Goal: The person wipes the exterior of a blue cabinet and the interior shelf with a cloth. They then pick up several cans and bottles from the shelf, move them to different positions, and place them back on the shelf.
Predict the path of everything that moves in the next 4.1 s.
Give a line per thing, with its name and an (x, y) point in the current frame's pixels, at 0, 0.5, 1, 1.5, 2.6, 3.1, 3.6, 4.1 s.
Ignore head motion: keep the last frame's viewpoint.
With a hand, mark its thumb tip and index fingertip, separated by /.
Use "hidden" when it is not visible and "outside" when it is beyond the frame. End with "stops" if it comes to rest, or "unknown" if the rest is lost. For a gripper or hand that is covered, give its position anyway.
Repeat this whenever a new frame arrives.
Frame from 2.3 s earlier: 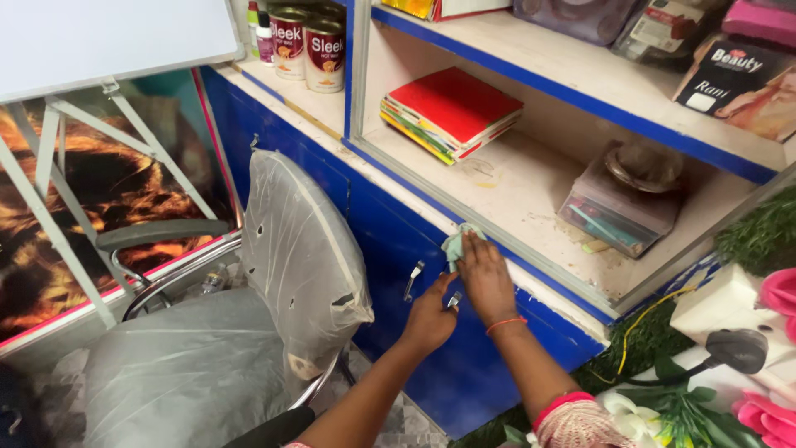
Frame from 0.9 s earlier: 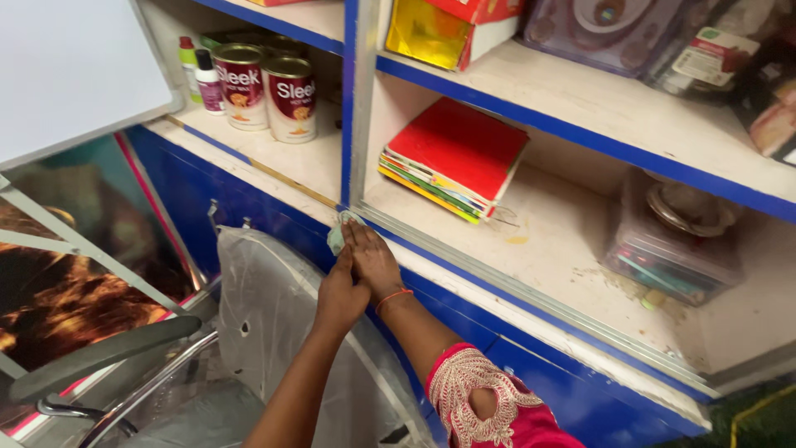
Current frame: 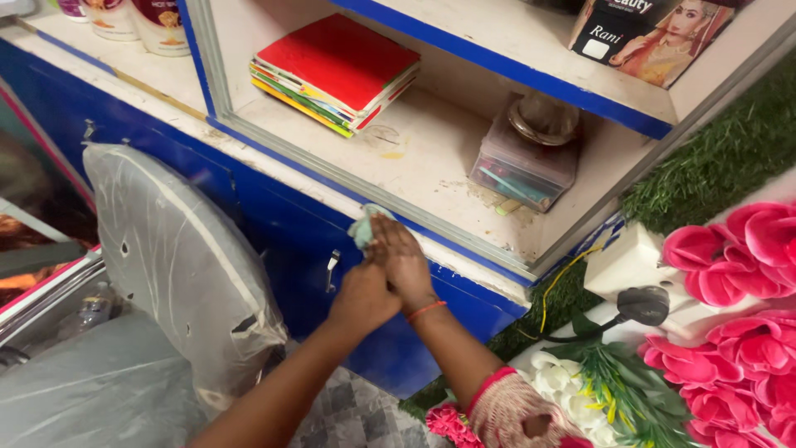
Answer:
light green cloth: (367, 225) (458, 273) (505, 303) (467, 346) (387, 291) (319, 286) (298, 325) outside
grey plastic-covered chair: (162, 330) (162, 330) (162, 330) (162, 330) (162, 330) (162, 330) (205, 340) (207, 339)
left hand: (392, 289)/(381, 251) (470, 348)/(463, 289) (488, 379)/(497, 324) (432, 335)/(419, 291) (348, 314)/(326, 258) (211, 429)/(181, 410) outside outside
right hand: (375, 242)/(375, 215) (464, 293)/(466, 262) (500, 325)/(513, 296) (469, 322)/(457, 318) (401, 269)/(378, 265) (326, 262)/(311, 260) (309, 310)/(298, 297) outside

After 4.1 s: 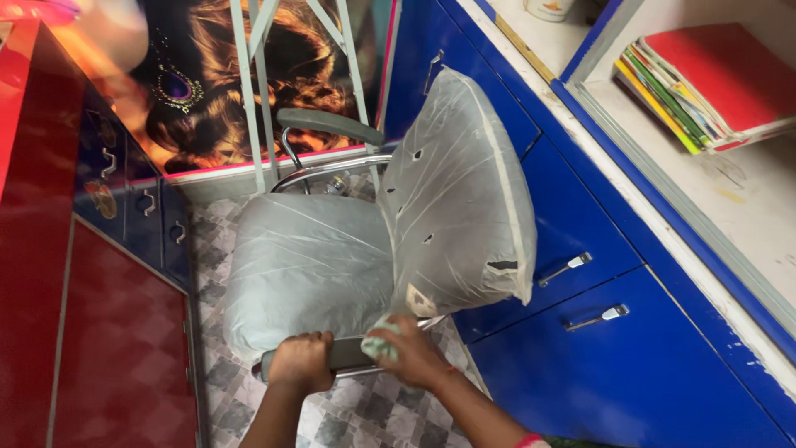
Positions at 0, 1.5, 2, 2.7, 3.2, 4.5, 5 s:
light green cloth: (379, 341) hidden hidden (370, 382) (376, 418) outside outside
grey plastic-covered chair: (386, 246) (393, 260) (377, 264) (388, 270) (399, 299) (399, 385) (400, 394)
left hand: (330, 368)/(324, 346) (311, 358)/(316, 338) (314, 392)/(315, 370) (314, 409)/(324, 380) outside/(328, 425) outside outside
right hand: (384, 362)/(375, 329) (364, 347)/(356, 322) (365, 372)/(364, 353) (380, 406)/(373, 372) (393, 439)/(382, 408) outside outside

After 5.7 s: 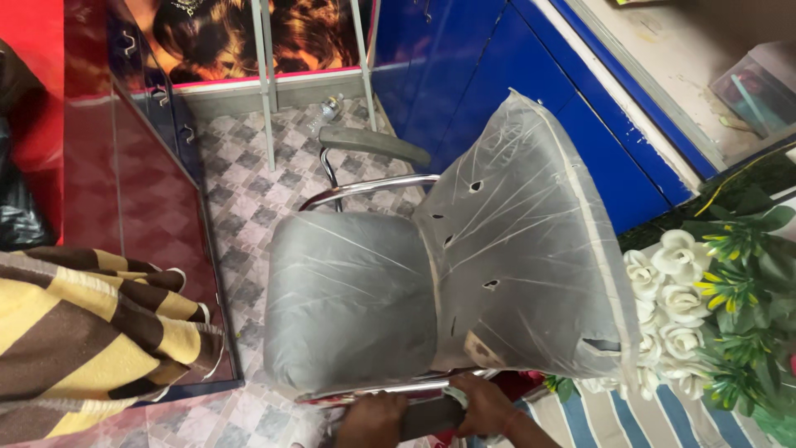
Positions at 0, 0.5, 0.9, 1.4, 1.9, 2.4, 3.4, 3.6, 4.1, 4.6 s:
light green cloth: (456, 396) (470, 402) (433, 383) (353, 329) (317, 282) (281, 223) (214, 92) (192, 67) outside outside
grey plastic-covered chair: (433, 280) (434, 281) (422, 292) stops
left hand: (396, 414)/(398, 400) (421, 404)/(418, 392) (361, 418)/(353, 399) (300, 344)/(302, 297) (272, 314)/(263, 252) (235, 270)/(220, 205) (143, 128)/(103, 76) (122, 100)/(83, 49) (111, 11)/outside outside
right hand: (454, 433)/(448, 383) (476, 407)/(458, 386) (431, 402)/(419, 368) (367, 339)/(347, 316) (334, 289)/(318, 255) (297, 230)/(280, 200) (194, 91)/(182, 65) (173, 63)/(162, 38) outside outside

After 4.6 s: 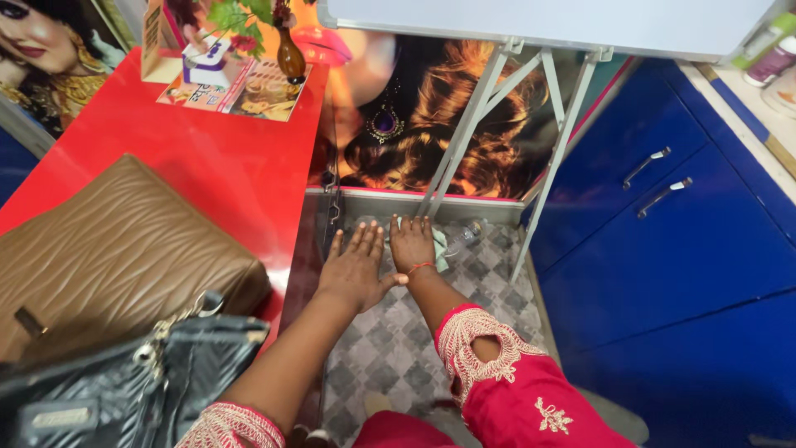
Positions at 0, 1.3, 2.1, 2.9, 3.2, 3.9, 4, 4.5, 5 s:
light green cloth: (430, 246) (609, 190) (638, 153) outside outside (787, 126) (784, 124) (758, 101) (762, 99)
left hand: (407, 277)/(379, 228) (552, 172)/(539, 135) (613, 159)/(620, 135) (766, 177)/(792, 147) (766, 178)/(788, 149) (731, 135)/(765, 111) (730, 132)/(766, 108) (731, 121)/(744, 95) (727, 114)/(743, 98)
right hand: (397, 236)/(397, 211) (586, 170)/(590, 151) (623, 162)/(638, 136) outside outside (754, 129)/(783, 114) (749, 126)/(774, 112) (735, 112)/(748, 96) (735, 105)/(745, 94)

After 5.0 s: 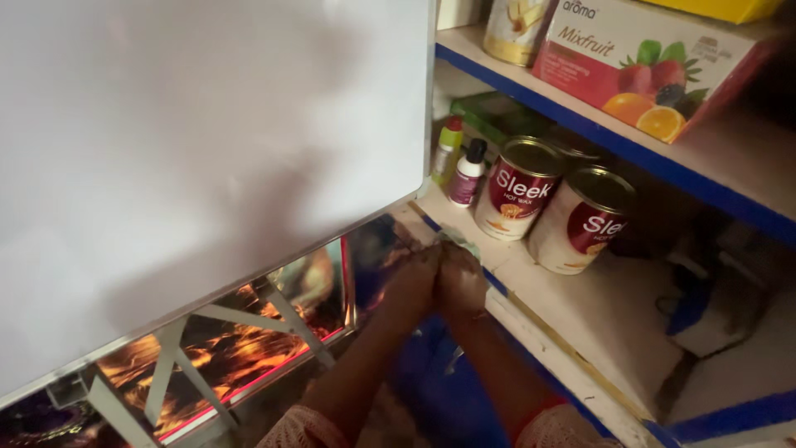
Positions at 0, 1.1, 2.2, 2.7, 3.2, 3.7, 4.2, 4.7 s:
light green cloth: (458, 245) (513, 303) (612, 396) (587, 341) (592, 372) (631, 423) outside (738, 432)
left hand: (436, 275)/(439, 247) (495, 364)/(500, 307) (554, 403)/(572, 350) (513, 334)/(490, 288) (516, 334)/(491, 295) (574, 409)/(582, 375) (609, 446)/(603, 414) (606, 433)/(600, 414)
right hand: (436, 265)/(438, 245) (506, 335)/(503, 308) (594, 412)/(607, 375) (560, 368)/(586, 330) (577, 410)/(583, 369) outside/(636, 421) outside (728, 445)/(741, 445)

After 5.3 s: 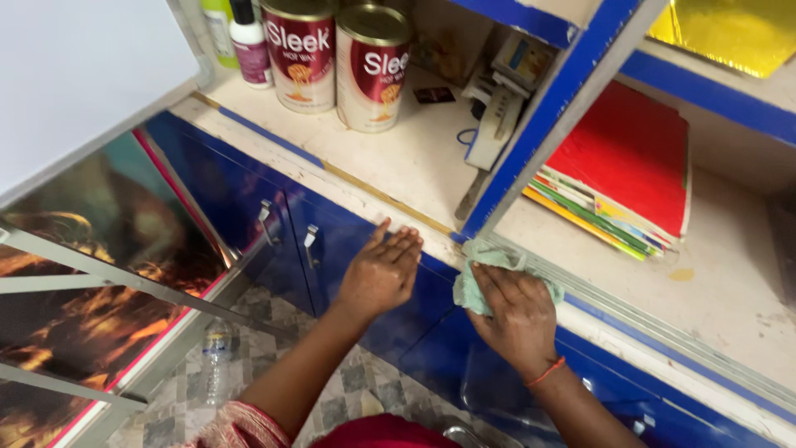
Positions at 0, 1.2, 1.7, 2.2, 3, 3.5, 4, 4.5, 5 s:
light green cloth: (491, 274) (353, 208) (336, 204) (353, 174) (368, 154) (374, 150) (394, 150) hidden hidden
Sleek hot wax can: (372, 68) (372, 68) (372, 68) (372, 68) (388, 77) (406, 84) (426, 79) (413, 97) (412, 107)
left hand: (415, 256)/(417, 242) (298, 225)/(293, 185) (279, 230)/(283, 193) (351, 190)/(325, 135) (362, 146)/(354, 121) (369, 135)/(358, 135) (378, 131)/(391, 92) (372, 98)/(380, 96) (377, 111)/(383, 105)
right hand: (470, 306)/(473, 263) (325, 238)/(319, 198) (301, 217)/(292, 191) (349, 181)/(355, 156) (374, 110)/(449, 73) (379, 98)/(446, 71) (398, 103)/(483, 66) (377, 122)/(453, 70) (377, 130)/(456, 79)

